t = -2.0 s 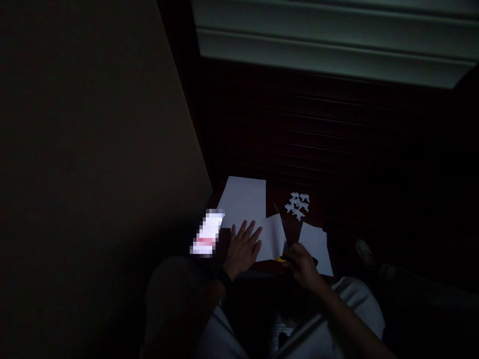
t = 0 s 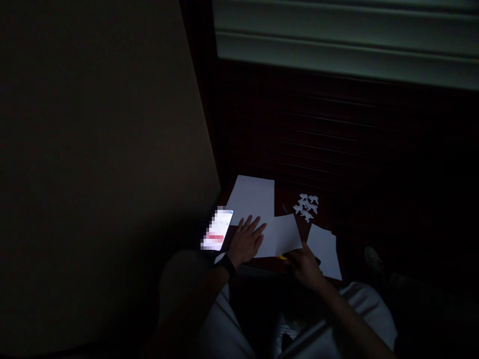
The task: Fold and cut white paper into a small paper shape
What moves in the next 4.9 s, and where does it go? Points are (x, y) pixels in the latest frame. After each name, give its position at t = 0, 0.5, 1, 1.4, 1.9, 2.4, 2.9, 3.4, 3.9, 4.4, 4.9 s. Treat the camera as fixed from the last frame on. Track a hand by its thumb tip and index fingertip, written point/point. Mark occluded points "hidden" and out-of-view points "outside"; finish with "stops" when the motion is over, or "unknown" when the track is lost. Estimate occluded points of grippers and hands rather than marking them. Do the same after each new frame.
yellow utility knife: (292, 258) (292, 259) (294, 261) (285, 258) (287, 265) (288, 262) (294, 259) (301, 253) (286, 255) (280, 258) (278, 258)
right hand: (290, 261)/(284, 255) (291, 262)/(284, 259) (294, 265)/(287, 260) (284, 261)/(278, 258) (287, 269)/(279, 262) (288, 267)/(280, 258) (296, 263)/(287, 257) (302, 255)/(297, 254) (285, 258)/(280, 253) (279, 262)/(271, 257) (278, 264)/(271, 258)

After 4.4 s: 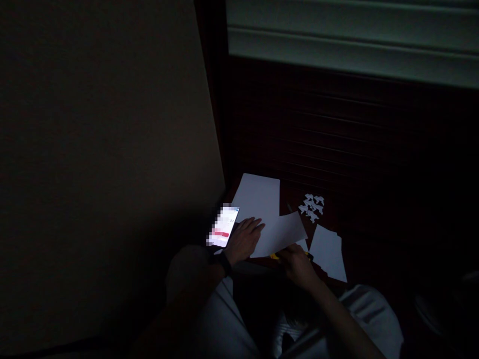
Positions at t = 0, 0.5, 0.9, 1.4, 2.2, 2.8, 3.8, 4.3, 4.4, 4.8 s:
yellow utility knife: (284, 256) (283, 256) (281, 256) (281, 257) (281, 260) (281, 260) (326, 237) (327, 238) (329, 240) (331, 251)
right hand: (283, 261)/(275, 255) (282, 262)/(276, 256) (281, 261)/(273, 252) (276, 260)/(271, 257) (279, 263)/(271, 257) (278, 263)/(271, 257) (326, 239)/(327, 239) (319, 238)/(321, 231) (317, 238)/(316, 231) (297, 241)/(296, 236)

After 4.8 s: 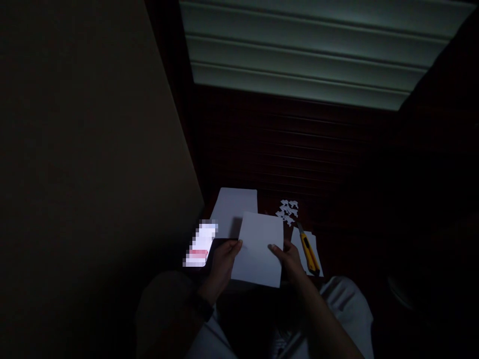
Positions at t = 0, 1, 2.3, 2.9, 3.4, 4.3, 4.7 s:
white paper being cut and folded: (259, 249) (258, 259) (242, 243) (232, 242) (267, 249) (267, 252) (267, 256)
left hand: (240, 244)/(243, 245) (235, 246)/(242, 241) (213, 238)/(208, 229) (210, 238)/(207, 228) (254, 239)/(254, 231) (251, 242)/(253, 238) (253, 244)/(253, 237)
right hand: (275, 247)/(275, 242) (274, 249)/(279, 256) (274, 233)/(274, 230) (261, 217)/(263, 210) (286, 243)/(284, 238) (286, 248)/(285, 242) (285, 249)/(283, 243)

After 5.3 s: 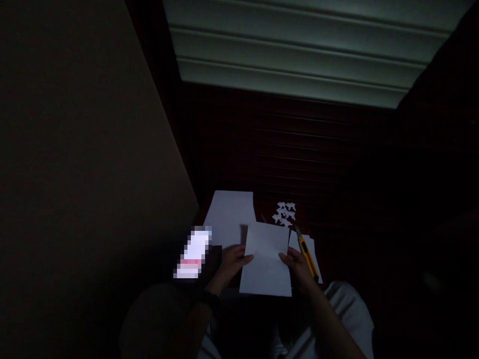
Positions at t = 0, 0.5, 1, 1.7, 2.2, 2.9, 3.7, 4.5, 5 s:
white paper being cut and folded: (266, 259) (265, 254) (264, 251) (265, 242) (266, 238) (270, 233) (277, 229) (267, 236) (264, 241)
left hand: (252, 256)/(251, 248) (249, 252)/(250, 250) (252, 255)/(250, 246) (253, 259)/(247, 240) (251, 254)/(247, 242) (255, 264)/(251, 248) (248, 268)/(249, 251) (248, 243)/(251, 244) (245, 250)/(246, 251)
right hand: (284, 255)/(281, 248) (282, 258)/(279, 250) (279, 264)/(277, 249) (279, 263)/(282, 244) (282, 259)/(286, 244) (288, 253)/(290, 243) (291, 252)/(294, 244) (289, 253)/(287, 246) (284, 255)/(282, 249)

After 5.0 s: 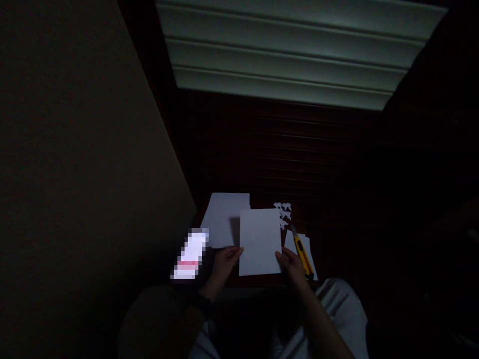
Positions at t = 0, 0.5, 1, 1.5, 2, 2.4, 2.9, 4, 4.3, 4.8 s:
white paper being cut and folded: (260, 241) (264, 241) (263, 242) (263, 245) (266, 234) (246, 235) (263, 264) (266, 259) (264, 251) (260, 239)
left hand: (242, 250)/(243, 251) (241, 251)/(244, 252) (241, 251)/(244, 254) (245, 255)/(246, 257) (247, 254)/(244, 243) (245, 245)/(248, 242) (242, 248)/(249, 244) (235, 237)/(239, 241) (235, 233)/(238, 236) (228, 228)/(235, 223)
right hand: (280, 254)/(278, 248) (284, 252)/(282, 246) (283, 252)/(281, 247) (280, 254)/(278, 249) (281, 251)/(281, 243) (258, 272)/(256, 253) (276, 253)/(272, 251) (286, 254)/(279, 252) (284, 253)/(280, 249) (278, 256)/(279, 255)

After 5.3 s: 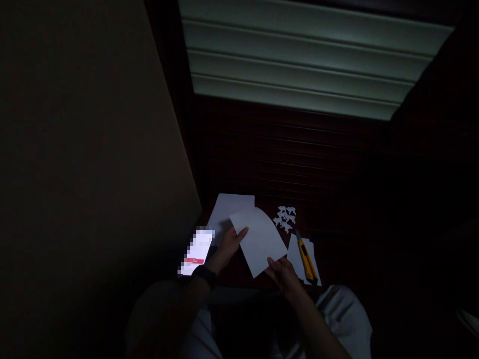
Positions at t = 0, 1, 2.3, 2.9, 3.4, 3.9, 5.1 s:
white paper being cut and folded: (260, 239) (266, 251) (280, 269) (282, 274) (272, 253) (259, 266) (265, 279)
left hand: (249, 230)/(250, 226) (241, 229)/(238, 230) (245, 251)/(251, 248) (243, 250)/(250, 247) (246, 237)/(246, 231) unknown
right hand: (272, 260)/(272, 255) (287, 254)/(282, 251) (295, 259)/(287, 253) (296, 261)/(288, 253) (285, 253)/(279, 244) (274, 274)/(266, 258) (265, 259)/(266, 247)

